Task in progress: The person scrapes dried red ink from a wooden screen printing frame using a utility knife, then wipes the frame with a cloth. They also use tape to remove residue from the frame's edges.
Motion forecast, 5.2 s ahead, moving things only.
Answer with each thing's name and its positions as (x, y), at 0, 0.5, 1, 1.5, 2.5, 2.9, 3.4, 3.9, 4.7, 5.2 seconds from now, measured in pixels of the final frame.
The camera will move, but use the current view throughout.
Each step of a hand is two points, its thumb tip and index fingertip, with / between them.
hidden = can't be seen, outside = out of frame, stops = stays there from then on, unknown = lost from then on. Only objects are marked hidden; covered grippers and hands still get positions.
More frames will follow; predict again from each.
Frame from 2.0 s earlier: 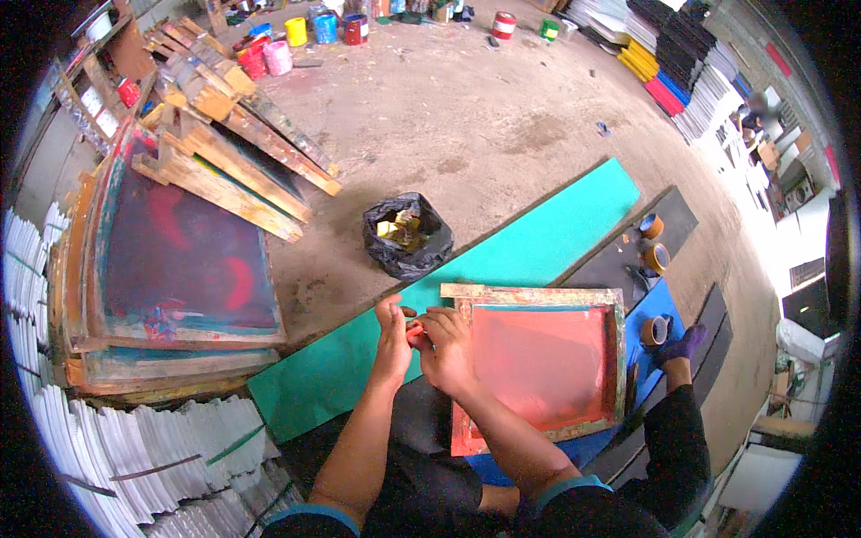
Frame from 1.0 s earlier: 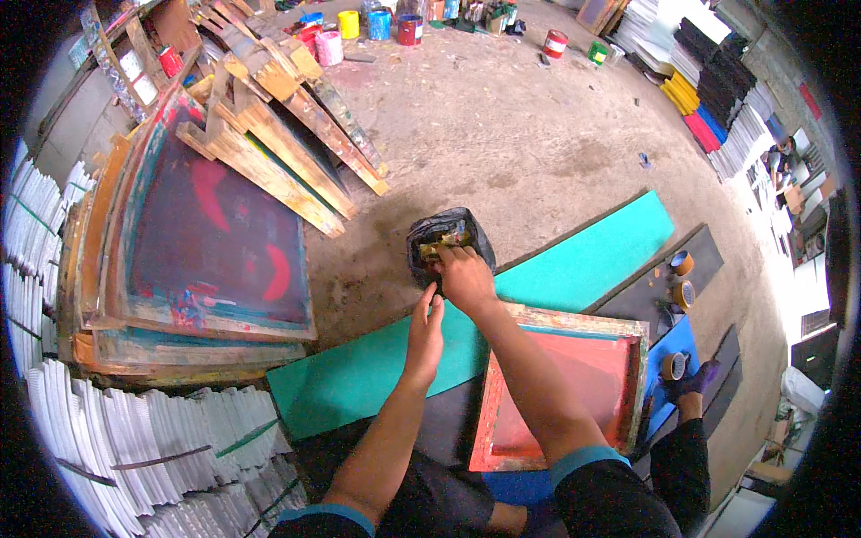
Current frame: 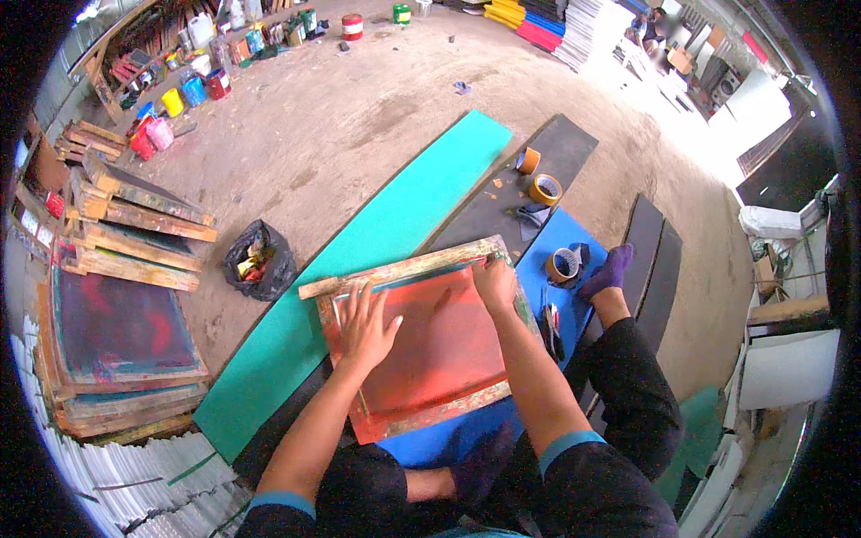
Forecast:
small scrap of tape: (480, 265) (480, 265) (498, 288) (423, 322) (328, 331) (296, 308) (263, 269) hidden hidden hidden
left hand: (399, 319)/(385, 290) (423, 285)/(412, 252) (420, 281)/(407, 249) (419, 324)/(426, 327) (316, 315)/(328, 318) (286, 315)/(293, 307) (249, 308)/(266, 298) (290, 308)/(297, 300) (373, 353)/(352, 328) (375, 353)/(353, 322)
right hand: (477, 265)/(488, 270) (486, 263)/(487, 269) (500, 290)/(504, 295) (433, 320)/(432, 312) (334, 332)/(333, 327) (302, 304)/(304, 302) (266, 271)/(269, 267) (293, 280)/(294, 275) (495, 288)/(498, 272) (505, 296)/(504, 280)

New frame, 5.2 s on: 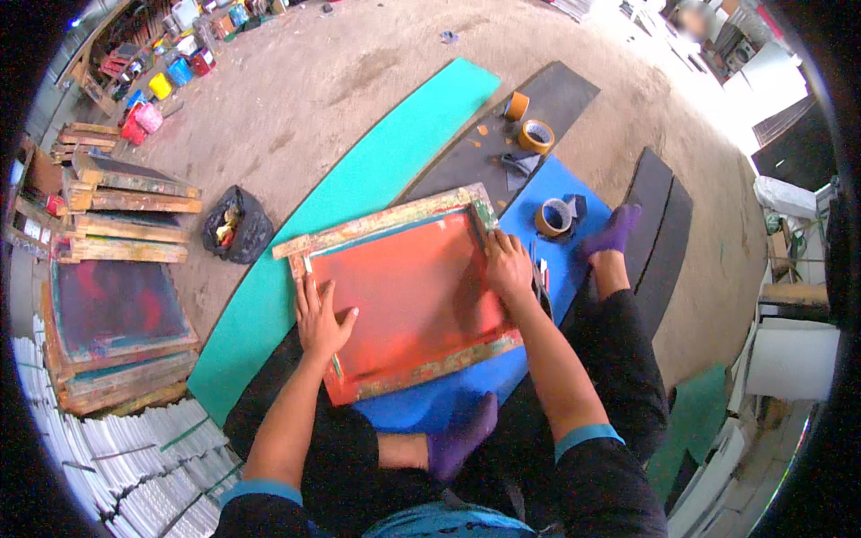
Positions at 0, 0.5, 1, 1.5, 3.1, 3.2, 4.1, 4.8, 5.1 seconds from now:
left hand: (354, 311)/(330, 280) (388, 359)/(380, 342) (486, 334)/(478, 330) (498, 322)/(487, 325) (497, 320)/(490, 317) (497, 320)/(488, 317) (482, 319)/(473, 324) (495, 317)/(478, 318) (486, 319)/(475, 316)
right hand: (491, 251)/(491, 233) (520, 313)/(515, 307) (529, 322)/(527, 308) (520, 322)/(521, 305) (521, 300)/(532, 289) stops

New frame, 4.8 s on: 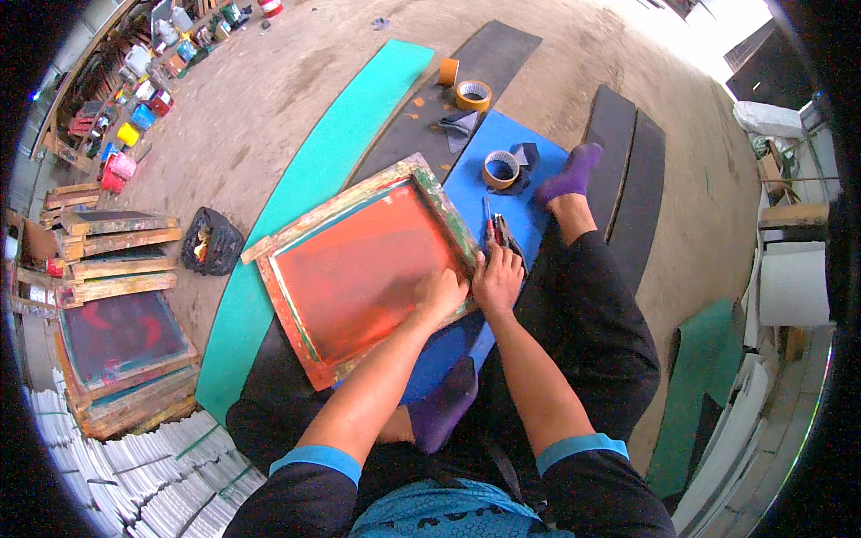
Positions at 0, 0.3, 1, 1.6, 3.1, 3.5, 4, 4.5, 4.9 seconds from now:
long strip of red-stained tape: (464, 285) (461, 282) (350, 298) (378, 278) (317, 251) (303, 169) (302, 247) (281, 249) (275, 325)
left hand: (463, 282)/(449, 286) (456, 285)/(446, 285) (308, 269)/(313, 280) (309, 322)/(310, 314) (305, 313)/(288, 299) (304, 324)/(288, 309) (286, 320)/(277, 305) (295, 316)/(332, 334) (231, 302)/(244, 291)
right hand: (480, 254)/(494, 242) (479, 255)/(491, 241) (487, 255)/(492, 241) (394, 301)/(398, 303) (313, 260)/(312, 274) (299, 164)/(296, 185) (305, 210)/(300, 210) (281, 254)/(288, 274) (292, 311)/(286, 312)

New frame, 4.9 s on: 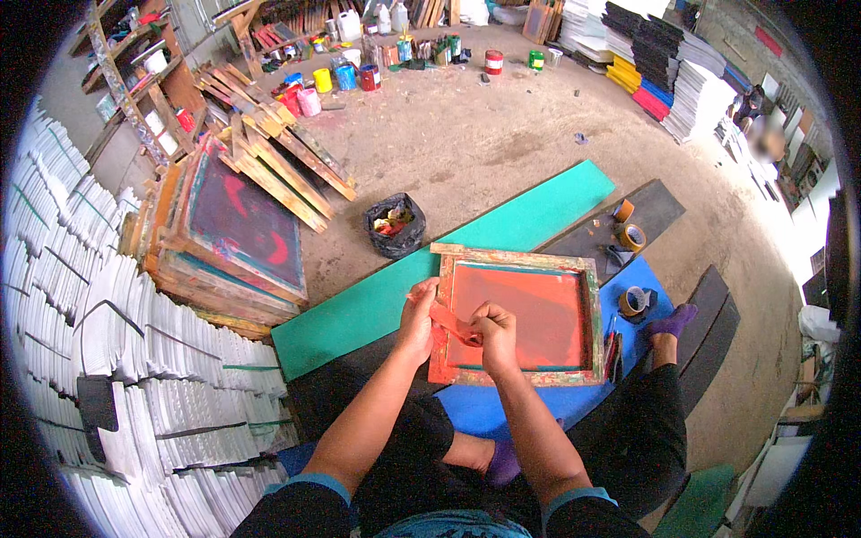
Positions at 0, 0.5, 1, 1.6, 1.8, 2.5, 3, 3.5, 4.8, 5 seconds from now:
wooden screen printing frame with red mesh: (518, 316) (518, 316) (518, 316) (518, 316) (518, 316) (518, 316) (518, 316) (518, 316) (504, 307) (508, 280)
long strip of red-stained tape: (453, 323) (449, 324) (447, 319) (396, 267) (393, 271) (383, 221) (391, 228) (387, 223) (400, 221) hidden
left hand: (429, 283)/(438, 283) (431, 318)/(450, 313) (450, 296)/(468, 322) (400, 272)/(411, 280) (407, 274)/(419, 285) (388, 272)/(408, 278) (396, 272)/(411, 278) (393, 269)/(410, 276) (433, 291)/(430, 252) (435, 246)/(453, 194)
right hand: (476, 320)/(472, 318) (451, 322)/(448, 316) (462, 282)/(464, 300) (410, 295)/(415, 271) (405, 296)/(409, 271) (400, 240)/(402, 237) (405, 250)/(408, 252) (403, 249)/(403, 242) (575, 333)/(587, 327) (560, 334)/(572, 327)

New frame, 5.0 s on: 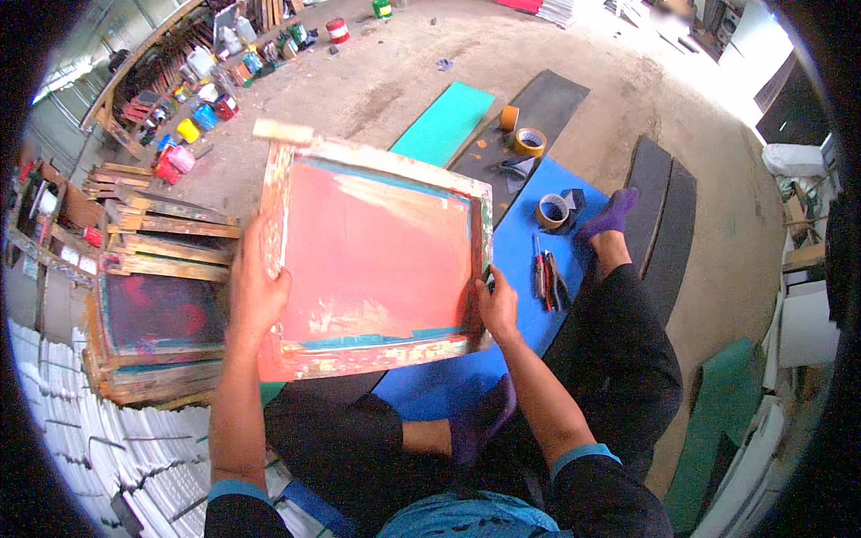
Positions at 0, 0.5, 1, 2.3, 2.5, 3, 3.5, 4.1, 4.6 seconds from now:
wooden screen printing frame with red mesh: (377, 261) (384, 240) (430, 255) (428, 256) (432, 255) (428, 258) (429, 252) (438, 247) (422, 235)
left hand: (275, 269)/(262, 214) (302, 240)/(321, 161) (327, 223)/(355, 140) (313, 229)/(345, 153) (314, 233)/(347, 157) (307, 240)/(335, 165) (304, 226)/(330, 147) (368, 225)/(426, 157) (356, 215)/(406, 162)
right hand: (481, 281)/(493, 267) (459, 313)/(467, 285) (472, 311)/(470, 299) (448, 342)/(442, 332) (448, 341)/(443, 330) (472, 311)/(478, 305) (548, 285)/(557, 276) (476, 282)/(470, 247) (465, 291)/(450, 265)

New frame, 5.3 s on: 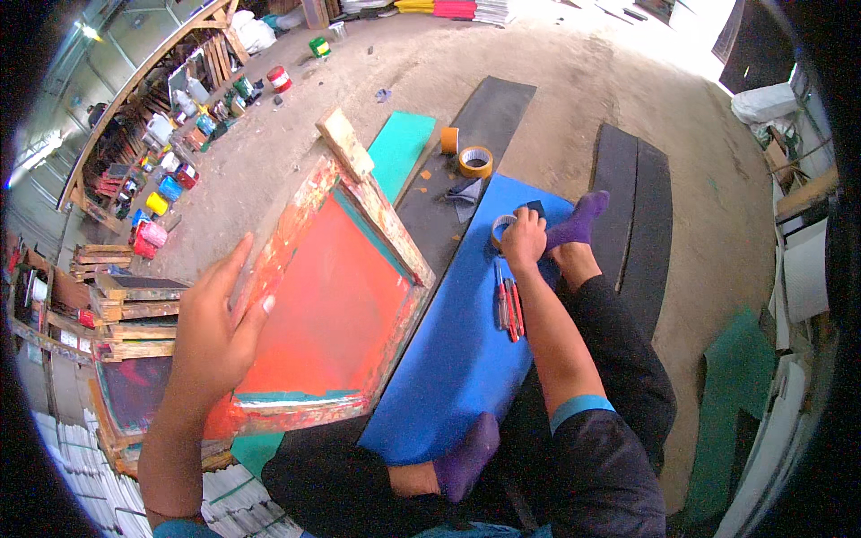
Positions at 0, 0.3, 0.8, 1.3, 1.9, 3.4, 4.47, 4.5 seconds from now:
wooden screen printing frame with red mesh: (327, 303) (322, 293) (300, 303) (292, 320) (306, 307) (299, 313) stops
gray-blue cloth: (464, 195) (464, 195) (450, 276) (356, 265) (243, 378) (357, 396) (339, 385) (323, 377)
left hand: (258, 304)/(247, 234) (254, 302)/(243, 235) (239, 274)/(236, 232) (254, 261)/(250, 224) (255, 255)/(253, 220) (241, 243)/(255, 225) stops
right hand: (513, 225)/(515, 214) (472, 216)/(461, 201) (461, 282)/(455, 270) (366, 273)/(370, 255) (276, 380)/(248, 368) (376, 398)/(363, 394) (357, 391)/(332, 379) (350, 388)/(324, 374)

